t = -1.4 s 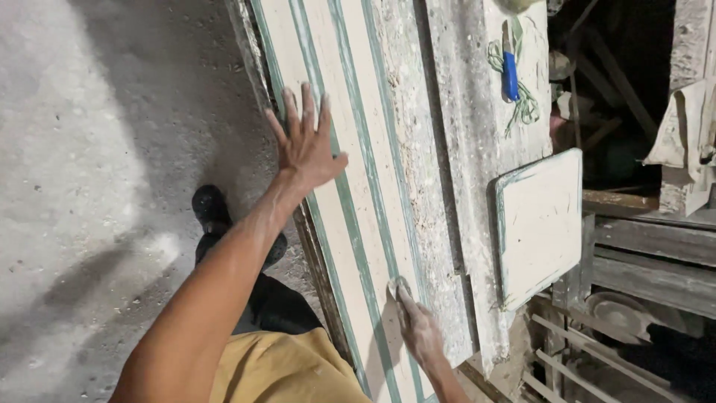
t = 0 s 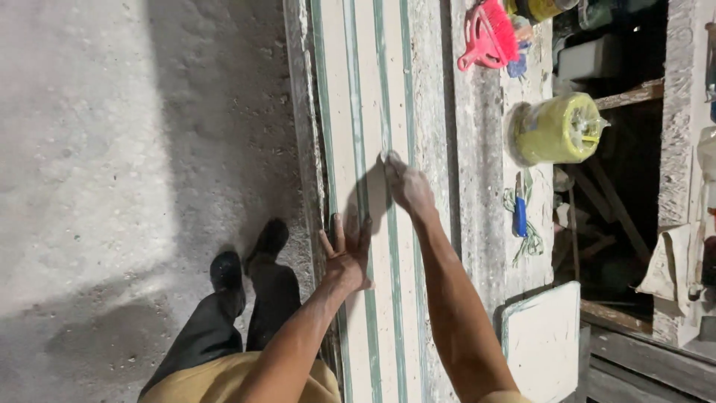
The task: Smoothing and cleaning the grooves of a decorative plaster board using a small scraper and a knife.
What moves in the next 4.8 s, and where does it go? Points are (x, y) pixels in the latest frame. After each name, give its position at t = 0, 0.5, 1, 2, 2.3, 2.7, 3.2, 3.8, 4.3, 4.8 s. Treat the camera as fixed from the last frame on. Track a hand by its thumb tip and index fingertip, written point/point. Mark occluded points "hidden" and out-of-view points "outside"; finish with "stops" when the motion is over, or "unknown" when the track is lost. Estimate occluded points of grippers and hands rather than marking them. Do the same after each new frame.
small grey scraper: (390, 160) (383, 168) (374, 142) (366, 146) (363, 214) (365, 187) (362, 50) (365, 86) outside outside
left hand: (371, 284)/(366, 220) (375, 299)/(368, 236) (358, 329)/(356, 289) (342, 73)/(324, 22) (340, 63)/(324, 5) (337, 65)/(324, 2) (332, 75)/(320, 2) (337, 84)/(324, 11) (340, 84)/(326, 15) (345, 100)/(332, 37)
right hand: (385, 174)/(386, 165) (386, 188)/(384, 177) (376, 161)/(376, 149) (363, 160)/(366, 152) (358, 221)/(364, 212) (358, 193)/(360, 184) (356, 56)/(360, 56) (357, 86)/(362, 85) outside outside

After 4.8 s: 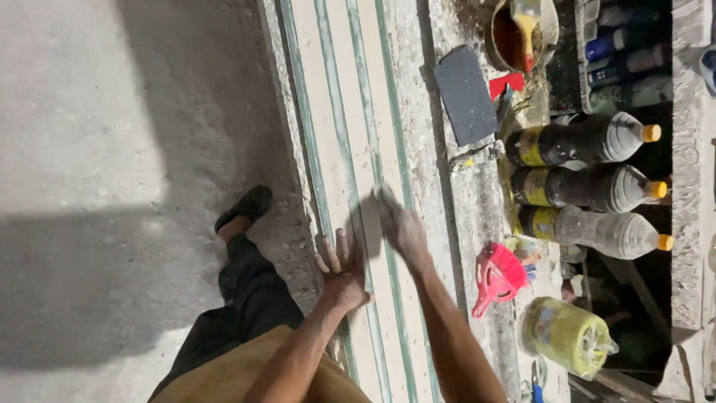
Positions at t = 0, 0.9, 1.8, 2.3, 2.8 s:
small grey scraper: (381, 194) (357, 124) (364, 134) (361, 125) (355, 96)
left hand: (373, 300)/(358, 240) (344, 203)/(330, 202) (324, 75)/(295, 6) (325, 78)/(296, 6) (334, 76)/(299, 11)
right hand: (381, 208)/(379, 200) (358, 141)/(355, 126) (359, 138)/(362, 132) (356, 129)/(358, 123) (354, 97)/(356, 89)

